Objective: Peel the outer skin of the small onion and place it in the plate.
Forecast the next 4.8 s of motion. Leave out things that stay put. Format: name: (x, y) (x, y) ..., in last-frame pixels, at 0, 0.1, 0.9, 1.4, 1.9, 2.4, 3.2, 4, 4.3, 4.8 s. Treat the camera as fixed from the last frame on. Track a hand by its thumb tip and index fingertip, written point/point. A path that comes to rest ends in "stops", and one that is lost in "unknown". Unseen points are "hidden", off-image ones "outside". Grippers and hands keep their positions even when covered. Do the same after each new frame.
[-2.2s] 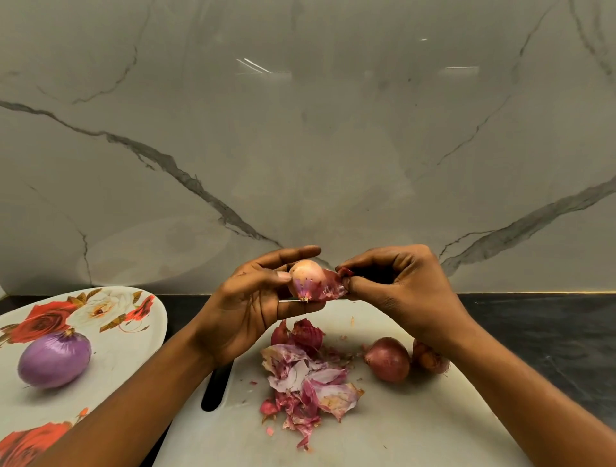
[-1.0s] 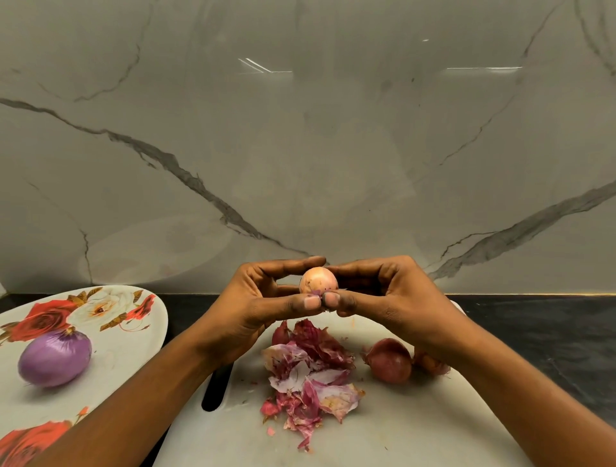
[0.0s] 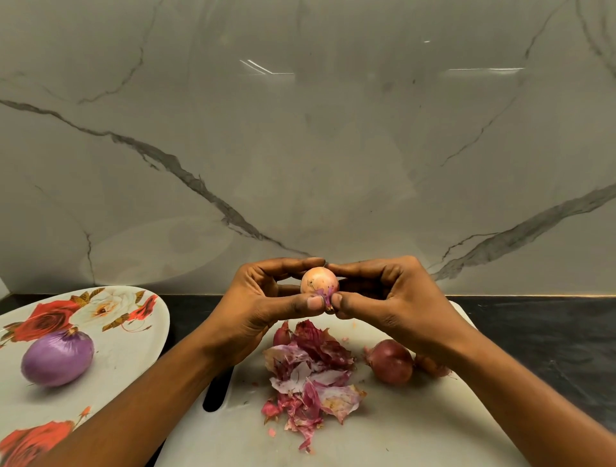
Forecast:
small onion: (320, 285) (320, 285) (321, 288) (318, 284) (323, 293) (321, 291) (325, 304) (316, 286) (313, 287) (318, 286)
left hand: (325, 302)/(326, 261) (325, 301)/(326, 261) (317, 310)/(325, 269) (323, 302)/(318, 259) (318, 306)/(325, 272) (319, 295)/(324, 264) (323, 319)/(332, 280) (315, 301)/(313, 263) (319, 301)/(310, 266) (320, 294)/(316, 263)
right hand: (337, 303)/(328, 266) (342, 297)/(331, 265) (347, 290)/(332, 269) (346, 283)/(337, 261) (338, 289)/(323, 282) (343, 281)/(326, 281) (339, 301)/(328, 290) (341, 288)/(333, 270) (337, 292)/(331, 277) (348, 275)/(346, 273)

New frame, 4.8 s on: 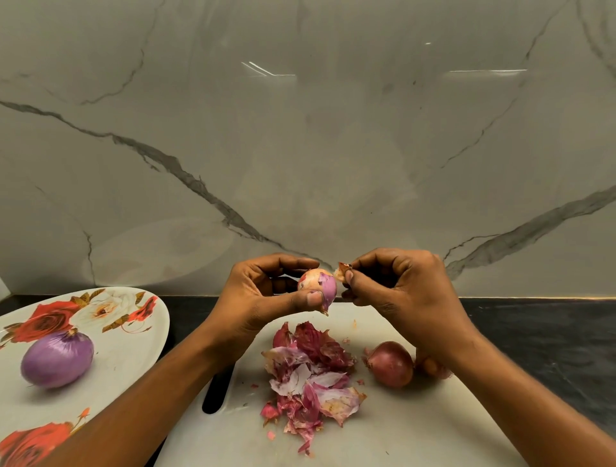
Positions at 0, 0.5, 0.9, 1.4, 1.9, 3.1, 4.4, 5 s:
left hand: (320, 296)/(316, 264) (308, 286)/(316, 252) (322, 291)/(325, 258) (311, 288)/(316, 255) (306, 289)/(317, 255) (311, 289)/(310, 260) (315, 307)/(321, 268) (317, 312)/(323, 271)
right hand: (348, 276)/(346, 275) (346, 297)/(339, 283) (340, 291)/(332, 273) (341, 284)/(334, 266) (340, 287)/(336, 260) (337, 293)/(335, 281) (341, 291)/(336, 270) (345, 283)/(339, 279)

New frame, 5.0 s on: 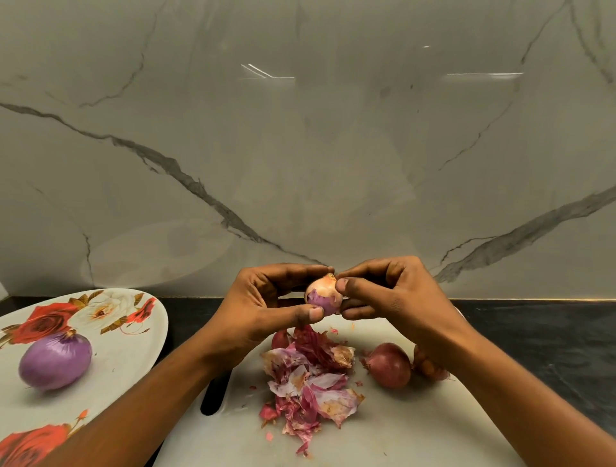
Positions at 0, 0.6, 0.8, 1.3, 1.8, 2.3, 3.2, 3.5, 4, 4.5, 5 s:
small onion: (324, 295) (326, 303) (325, 297) (324, 293) (323, 292) (316, 282) (326, 299) (323, 291) (322, 290) (321, 290) (317, 287)
left hand: (315, 314)/(322, 273) (318, 325)/(327, 280) (316, 320)/(325, 275) (319, 309)/(325, 271) (314, 298)/(322, 272) (312, 293)/(319, 263) (321, 319)/(326, 276) (316, 312)/(322, 270) (318, 311)/(318, 272) (316, 306)/(316, 270) (320, 311)/(306, 272)
right hand: (343, 285)/(337, 281) (350, 298)/(341, 286) (348, 289)/(339, 280) (338, 292)/(334, 277) (349, 279)/(342, 274) (344, 287)/(339, 279) (337, 300)/(329, 287) (347, 293)/(330, 277) (332, 303)/(329, 272) (336, 290)/(328, 270) (331, 300)/(334, 297)

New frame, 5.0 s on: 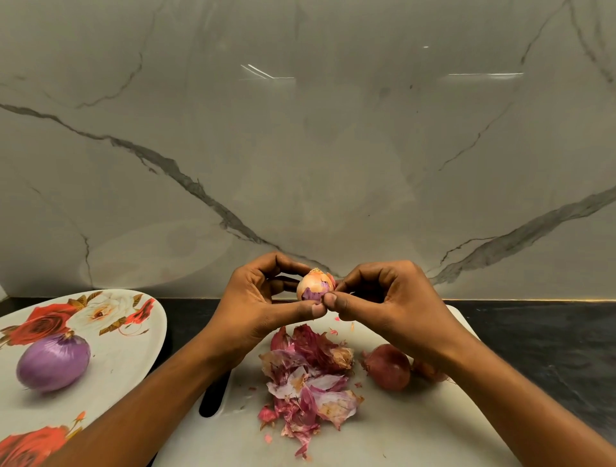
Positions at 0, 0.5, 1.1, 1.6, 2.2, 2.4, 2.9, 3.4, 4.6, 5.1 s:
left hand: (319, 312)/(305, 273) (319, 310)/(301, 272) (323, 316)/(304, 276) (332, 314)/(308, 277) (311, 292)/(308, 265) (314, 294)/(308, 263) (305, 282)/(306, 256) (310, 288)/(317, 264) (307, 281)/(311, 266) (309, 286)/(310, 267)
right hand: (330, 300)/(333, 298) (342, 290)/(341, 292) (333, 301)/(328, 288) (336, 299)/(335, 301) (351, 292)/(350, 297) (342, 293)/(339, 288) (347, 288)/(346, 291) (328, 298)/(329, 280) (344, 300)/(328, 273) (336, 306)/(326, 274)

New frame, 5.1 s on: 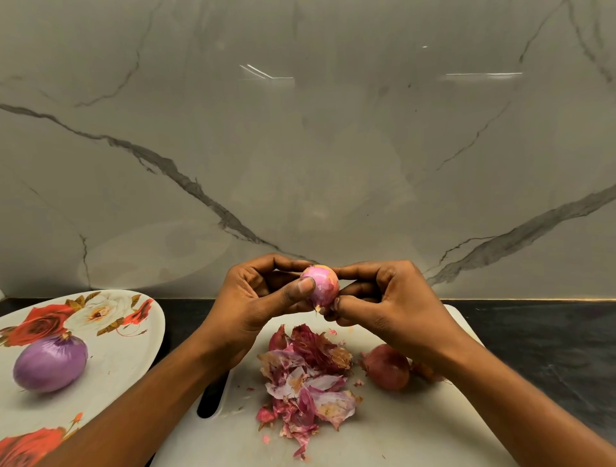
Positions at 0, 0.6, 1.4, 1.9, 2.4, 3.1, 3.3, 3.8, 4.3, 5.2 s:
small onion: (320, 286) (318, 284) (317, 287) (321, 290) (324, 301) (322, 290) (322, 289) (314, 282) (315, 287) (319, 290)
left hand: (307, 286)/(309, 267) (317, 285)/(312, 260) (310, 294)/(315, 266) (319, 290)/(318, 267) (311, 299)/(325, 276) (308, 291)/(321, 270) (308, 291)/(320, 268) (315, 287)/(316, 260) (320, 297)/(314, 262) (317, 297)/(316, 267)
right hand: (335, 306)/(325, 273) (331, 304)/(325, 269) (337, 301)/(337, 303) (350, 284)/(350, 290) (342, 303)/(330, 284) (342, 303)/(328, 271) (347, 295)/(331, 271) (343, 297)/(334, 270) (341, 301)/(337, 280) (343, 296)/(340, 286)

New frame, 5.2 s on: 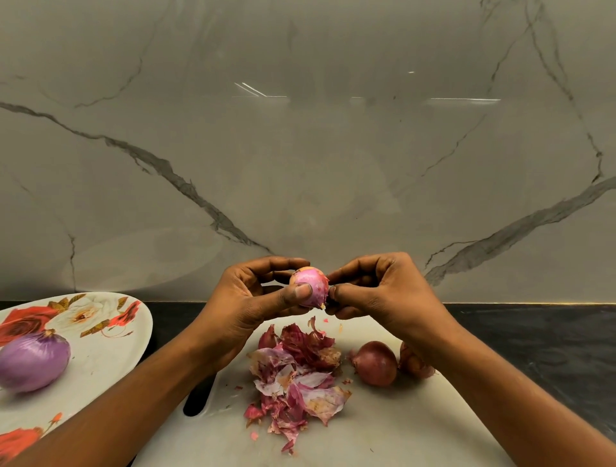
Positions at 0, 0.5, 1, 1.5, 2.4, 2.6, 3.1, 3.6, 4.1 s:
left hand: (307, 290)/(306, 265) (305, 299)/(302, 262) (307, 285)/(303, 258) (309, 286)/(307, 263) (297, 290)/(300, 260) (305, 292)/(300, 261) (310, 293)/(302, 261) (292, 290)/(302, 260) (295, 289)/(300, 260)
right hand: (332, 293)/(329, 283) (328, 298)/(329, 303) (340, 288)/(340, 289) (327, 288)/(320, 267) (330, 284)/(327, 274) (327, 292)/(324, 276) (328, 287)/(328, 284) (344, 277)/(342, 278) (326, 289)/(325, 274)

